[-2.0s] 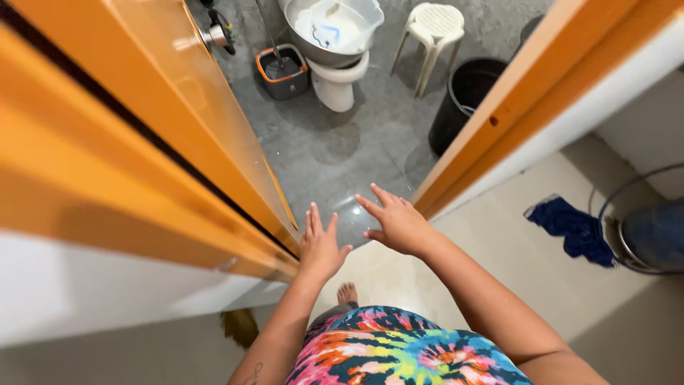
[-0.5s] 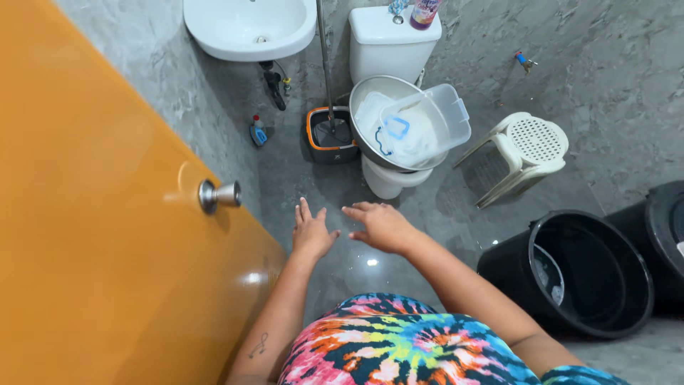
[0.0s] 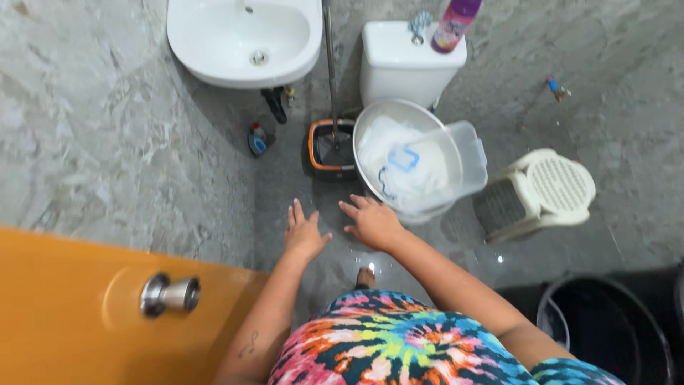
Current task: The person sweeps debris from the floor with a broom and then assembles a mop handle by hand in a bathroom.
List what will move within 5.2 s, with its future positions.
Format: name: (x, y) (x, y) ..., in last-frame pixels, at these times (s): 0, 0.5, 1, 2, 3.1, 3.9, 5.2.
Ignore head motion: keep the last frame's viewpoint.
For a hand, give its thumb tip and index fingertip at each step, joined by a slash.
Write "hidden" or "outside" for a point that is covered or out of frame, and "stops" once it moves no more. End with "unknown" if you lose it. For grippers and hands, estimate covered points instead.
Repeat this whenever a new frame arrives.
spin mop with steel handle and gray head: (331, 71) (331, 71) (331, 71) (331, 71) (342, 105) (346, 106) (331, 16)
left hand: (330, 238)/(316, 211) (334, 197)/(318, 177) (324, 165)/(318, 149) (330, 156)/(325, 149) (339, 137)/(338, 129) (334, 127)/(336, 121) (345, 25)/(321, 13)
right hand: (348, 230)/(343, 204) (344, 164)/(340, 147) (335, 151)/(336, 130) (327, 154)/(339, 143) (336, 154)/(341, 138) (335, 154)/(342, 139) outside

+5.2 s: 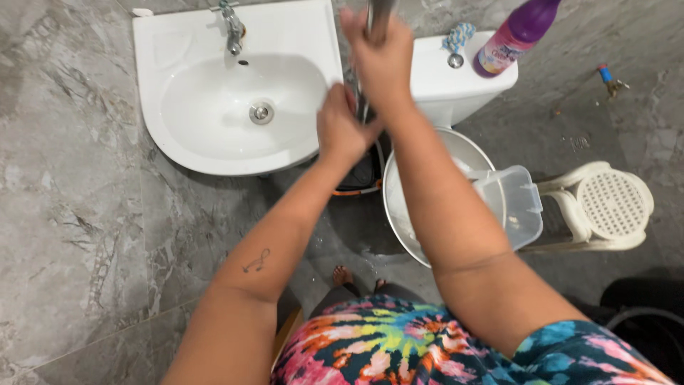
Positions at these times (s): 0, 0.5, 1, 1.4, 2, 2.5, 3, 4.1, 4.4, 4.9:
spin mop with steel handle and gray head: (364, 96) (371, 78) (384, 51) outside (386, 81) (414, 5) (407, 50) (419, 51) outside (405, 38)
right hand: (353, 27)/(356, 46) outside (369, 81)/(364, 80) (378, 73)/(381, 72) (375, 95)/(385, 75) (398, 48)/(396, 30) (383, 77)/(376, 75) (392, 84)/(382, 85) (400, 1)/(387, 2) (395, 73)/(385, 55)

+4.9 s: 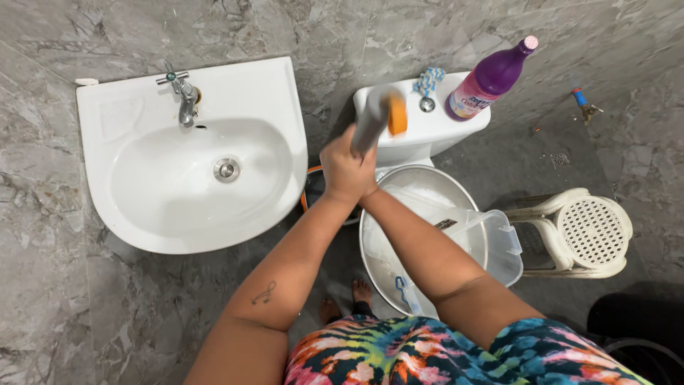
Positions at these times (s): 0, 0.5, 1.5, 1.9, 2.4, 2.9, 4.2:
spin mop with steel handle and gray head: (361, 144) (383, 70) (382, 174) (363, 152) (331, 153) (392, 141) (300, 382)
left hand: (376, 136)/(367, 131) (422, 65)/(392, 88) (389, 169)/(381, 168) (389, 149)/(376, 136) (373, 177)/(356, 189) (379, 247)/(348, 222) (313, 384)/(292, 378)
right hand: (366, 135)/(355, 116) (356, 93)/(346, 89) (377, 148)/(360, 142) (331, 167)/(337, 162) (311, 189)/(313, 183) (342, 182)/(351, 193) outside

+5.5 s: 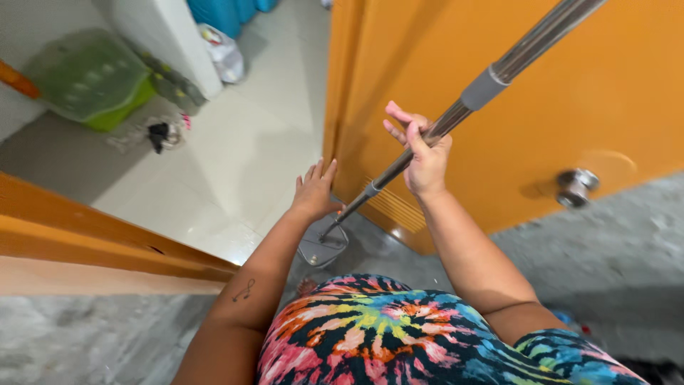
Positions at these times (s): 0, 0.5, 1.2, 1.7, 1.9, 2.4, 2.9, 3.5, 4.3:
spin mop with steel handle and gray head: (425, 141) (309, 50) outside outside outside outside outside outside outside
left hand: (342, 213)/(332, 160) (287, 164)/(261, 122) (271, 78)/(243, 40) (251, 44)/(234, 13) (239, 24)/outside outside outside outside outside
right hand: (414, 122)/(402, 116) (286, 40)/(276, 39) outside outside outside outside outside outside outside

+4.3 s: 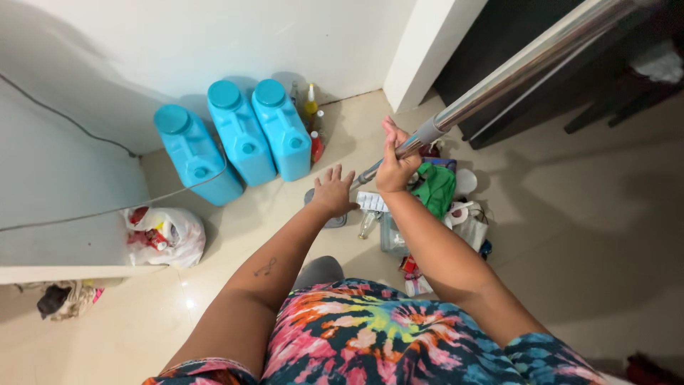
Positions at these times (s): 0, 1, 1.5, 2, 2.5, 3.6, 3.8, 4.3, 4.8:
spin mop with steel handle and gray head: (411, 144) (423, 69) (414, 108) (442, 174) (458, 204) (415, 192) (418, 189) (434, 197) (418, 139)
left hand: (357, 210)/(352, 172) (374, 149)/(369, 114) (408, 127)/(403, 78) (488, 181)/(502, 161) (520, 219)/(496, 218) (463, 206)/(447, 210) (465, 202)/(447, 204) (489, 205)/(473, 215) (453, 125)/(438, 133)
right hand: (389, 137)/(384, 127) (408, 62)/(403, 57) (390, 111)/(391, 106) (418, 169)/(415, 160) (467, 177)/(457, 179) (411, 196)/(407, 198) (403, 191)/(403, 195) (415, 196)/(423, 200) (408, 141)/(398, 141)

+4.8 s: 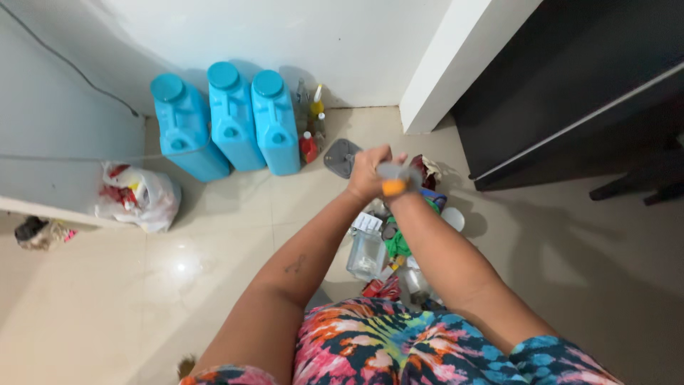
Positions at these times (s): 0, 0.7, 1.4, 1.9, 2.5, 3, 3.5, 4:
spin mop with steel handle and gray head: (376, 169) (350, 92) (355, 105) (357, 111) (367, 123) (369, 125) (370, 123) (392, 100)
left hand: (403, 163)/(386, 168) (366, 88)/(358, 89) unknown
right hand: (375, 168)/(367, 165) (358, 160)/(361, 155) (353, 163)/(366, 158) (346, 158)/(359, 152) (347, 152)/(353, 150) (349, 150)/(355, 149) (351, 148)/(358, 147) (399, 105)/(409, 84)

